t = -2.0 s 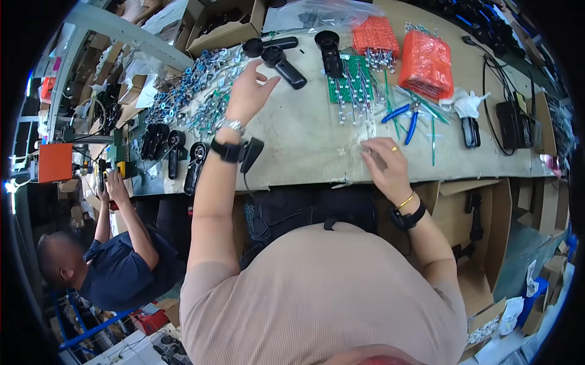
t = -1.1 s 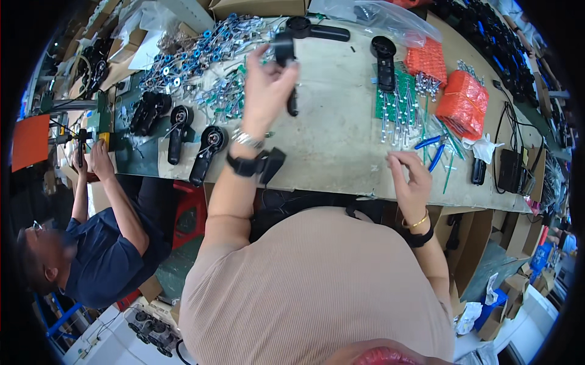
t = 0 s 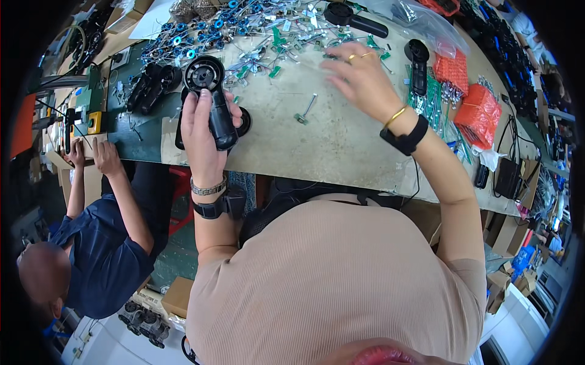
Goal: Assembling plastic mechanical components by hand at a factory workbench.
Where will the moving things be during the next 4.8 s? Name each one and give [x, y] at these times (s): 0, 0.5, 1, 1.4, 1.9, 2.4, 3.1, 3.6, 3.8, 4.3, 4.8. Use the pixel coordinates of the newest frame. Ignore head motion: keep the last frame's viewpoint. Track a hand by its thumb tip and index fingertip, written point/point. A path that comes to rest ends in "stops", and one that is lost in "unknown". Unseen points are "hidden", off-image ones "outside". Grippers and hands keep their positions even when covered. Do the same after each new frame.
black plastic handheld fan housing: [213, 100] [283, 99] [338, 120] [351, 120] [360, 119] [345, 116] [373, 109] [347, 96] stops
small green circuit board with wire: [302, 118] [351, 113] [401, 113] [392, 115] [396, 126] [401, 120] [424, 97] [408, 123] [405, 122] [402, 128] [398, 129]
bunch of green wired circuit boards: [342, 47] [356, 55] stops
left hand: [203, 93]/[216, 88] [291, 95]/[286, 82] [334, 112]/[335, 97] [357, 125]/[358, 116] [358, 126]/[363, 120] [348, 122]/[353, 97] [385, 131]/[391, 124] [350, 100]/[358, 101] [350, 103]/[356, 103] [360, 119]/[359, 104] [359, 120]/[353, 104]
right hand: [335, 77]/[326, 63] [330, 125]/[320, 115] [410, 119]/[404, 108] [403, 118]/[394, 105] [400, 130]/[403, 119] [407, 127]/[408, 116] [426, 103]/[429, 98] [410, 131]/[416, 118] [406, 131]/[412, 119] [402, 134]/[411, 124] [396, 136]/[406, 126]

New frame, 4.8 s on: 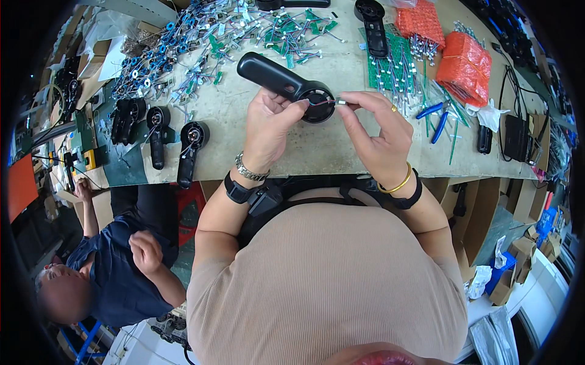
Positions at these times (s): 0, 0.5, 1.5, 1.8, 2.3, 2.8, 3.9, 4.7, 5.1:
black plastic handheld fan housing: [287, 86] [288, 86] [282, 85] [285, 85] [290, 81] [295, 82] [332, 108] [334, 107] [328, 103]
small green circuit board with wire: [342, 102] [345, 99] [325, 111] [326, 110] [331, 99] [331, 97] [339, 95] [341, 95] [335, 94]
left hand: [305, 103]/[296, 87] [305, 103]/[297, 87] [301, 102]/[291, 85] [304, 100]/[293, 85] [313, 104]/[302, 79] [320, 109]/[306, 77] [324, 102]/[325, 83] [329, 112]/[332, 103] [327, 104]/[325, 96]
right hand: [343, 110]/[349, 96] [346, 107]/[351, 93] [332, 121]/[330, 105] [332, 119]/[331, 101] [338, 107]/[337, 92] [339, 100]/[339, 91] [356, 93]/[360, 74] [355, 93]/[356, 78] [350, 91]/[351, 78]

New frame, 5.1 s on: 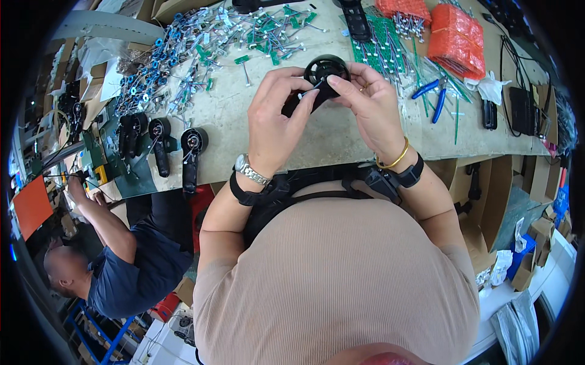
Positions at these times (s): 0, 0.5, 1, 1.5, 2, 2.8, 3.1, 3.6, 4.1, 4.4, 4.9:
black plastic handheld fan housing: [314, 93] [292, 73] [297, 66] [295, 76] [298, 71] [303, 71] [303, 72] [302, 68] [304, 59] [307, 57] [302, 68]
small green circuit board with wire: [319, 83] [297, 58] [301, 53] [299, 62] [297, 59] hidden hidden hidden hidden hidden hidden
small motor stator with wire: hidden hidden hidden hidden [203, 44] [303, 46] [301, 48] [305, 42] [310, 36] [311, 35] [307, 43]
left hand: [312, 94]/[308, 86] [277, 71]/[273, 64] [203, 41]/[195, 39] [198, 32]/[193, 26] [214, 34]/[210, 25] [296, 52]/[299, 35] [305, 51]/[304, 33] [291, 56]/[282, 52] [294, 59]/[286, 56] [299, 64]/[293, 63] [304, 48]/[284, 27]
right hand: [334, 78]/[335, 65] [312, 48]/[307, 41] [320, 37]/[312, 31] [316, 46]/[308, 37] [312, 44]/[308, 31] [319, 46]/[308, 28] [315, 43]/[307, 27] [317, 38]/[311, 25] [320, 35]/[319, 21] [321, 32]/[320, 19] [318, 41]/[316, 23]

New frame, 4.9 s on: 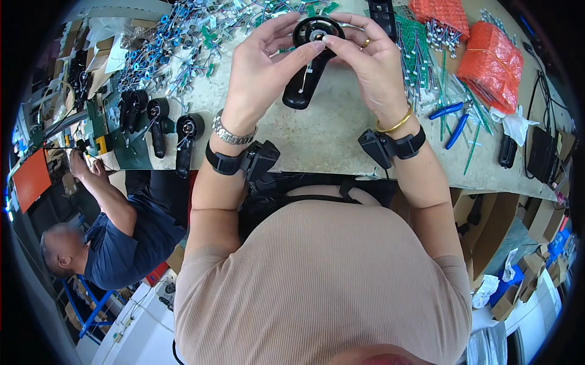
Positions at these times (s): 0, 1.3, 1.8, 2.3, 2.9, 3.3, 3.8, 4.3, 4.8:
black plastic handheld fan housing: [309, 66] [310, 67] [314, 68] [316, 65] [319, 72] [320, 76] [314, 71] [313, 67] [310, 73]
small motor stator with wire: [318, 37] [313, 41] [314, 42] [316, 40] [318, 42] [317, 47] [311, 43] [308, 39] [303, 43]
left hand: [313, 44]/[295, 17] [310, 47]/[298, 27] [308, 48]/[297, 29] [312, 48]/[298, 29] [312, 45]/[303, 33] [312, 49]/[301, 36] [307, 46]/[297, 33] [296, 40]/[291, 30] [290, 45]/[285, 36]
right hand: [331, 38]/[333, 15] [324, 44]/[326, 21] [324, 45]/[326, 23] [325, 45]/[326, 21] [329, 43]/[327, 27] [327, 46]/[325, 30] [326, 44]/[326, 26] [319, 42]/[319, 22] [310, 47]/[312, 28]

